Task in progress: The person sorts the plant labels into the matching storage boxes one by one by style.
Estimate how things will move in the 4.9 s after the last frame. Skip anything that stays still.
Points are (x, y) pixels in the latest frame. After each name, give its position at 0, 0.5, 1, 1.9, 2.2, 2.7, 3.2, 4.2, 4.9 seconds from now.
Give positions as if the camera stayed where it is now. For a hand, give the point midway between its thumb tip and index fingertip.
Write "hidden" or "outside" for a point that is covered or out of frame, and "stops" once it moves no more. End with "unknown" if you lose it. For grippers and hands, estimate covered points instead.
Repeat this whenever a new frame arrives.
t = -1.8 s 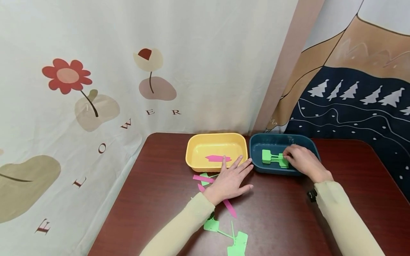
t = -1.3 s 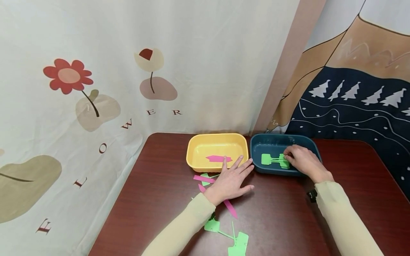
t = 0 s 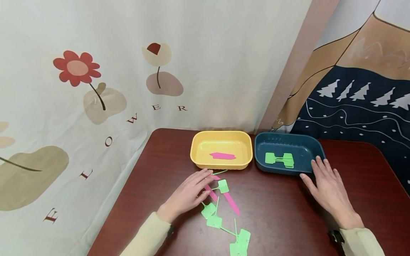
green T-shaped plant label: (208, 210) (208, 210) (208, 210) (210, 207) (211, 204) (232, 197) (266, 182) (290, 155) (284, 153)
left hand: (206, 186) (194, 198) (196, 202) (193, 199) (193, 199) (211, 191) (245, 178) (272, 156) (274, 152)

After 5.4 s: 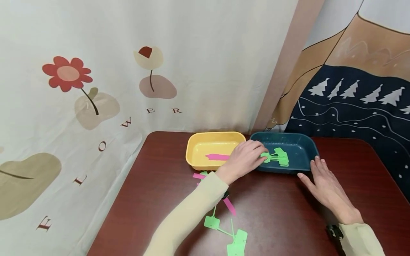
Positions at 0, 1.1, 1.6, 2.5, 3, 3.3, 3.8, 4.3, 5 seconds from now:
green T-shaped plant label: (238, 237) (238, 237) (238, 237) (246, 237) (249, 220) (246, 210) (246, 210) (245, 210) (246, 197)
green T-shaped plant label: (234, 246) (234, 246) (234, 246) (238, 238) (243, 222) (241, 212) (241, 212) (240, 212) (247, 200)
left hand: (262, 157) (231, 217) (226, 236) (224, 228) (229, 215) (227, 207) (219, 208) (217, 205) (221, 200)

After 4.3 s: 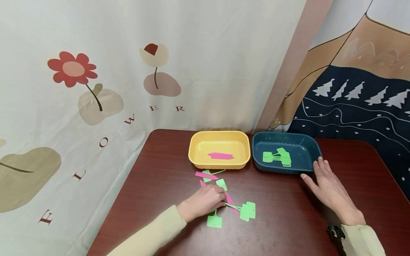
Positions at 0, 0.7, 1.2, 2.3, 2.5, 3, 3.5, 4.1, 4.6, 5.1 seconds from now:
green T-shaped plant label: (248, 209) (249, 197) (262, 181) (282, 156) stops
green T-shaped plant label: (243, 211) (250, 199) stops
left hand: (219, 204) (223, 199) (239, 183) (268, 156) (268, 156) (257, 159) (236, 189) (232, 200) (231, 200) (227, 196)

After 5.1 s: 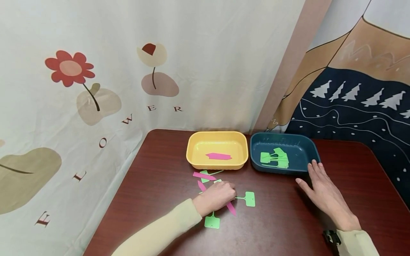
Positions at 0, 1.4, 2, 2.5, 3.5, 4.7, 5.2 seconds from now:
green T-shaped plant label: (247, 199) (246, 201) (246, 198) (248, 198) (268, 182) (281, 156) (279, 156)
left hand: (225, 197) (226, 193) (223, 192) (224, 192) (243, 180) (260, 156) (263, 153)

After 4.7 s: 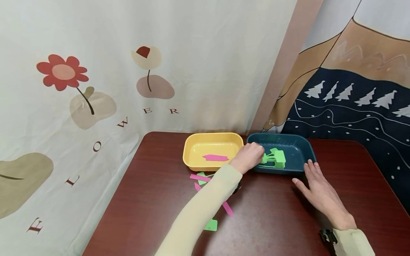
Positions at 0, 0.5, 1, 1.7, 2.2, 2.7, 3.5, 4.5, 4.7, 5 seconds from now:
green T-shaped plant label: (211, 224) (211, 224) (211, 224) (211, 224) (211, 224) (211, 224) (210, 223) (220, 217) stops
left hand: (256, 157) (259, 153) (260, 156) (243, 174) (226, 189) (215, 208) (205, 213) (205, 208) stops

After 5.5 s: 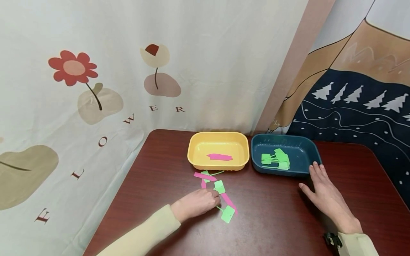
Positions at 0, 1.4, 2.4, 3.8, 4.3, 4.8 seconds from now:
green T-shaped plant label: (226, 213) (227, 210) (233, 204) (236, 207) (244, 201) (266, 175)
left hand: (207, 202) (210, 201) (214, 200) (235, 205) (243, 200) (267, 176)

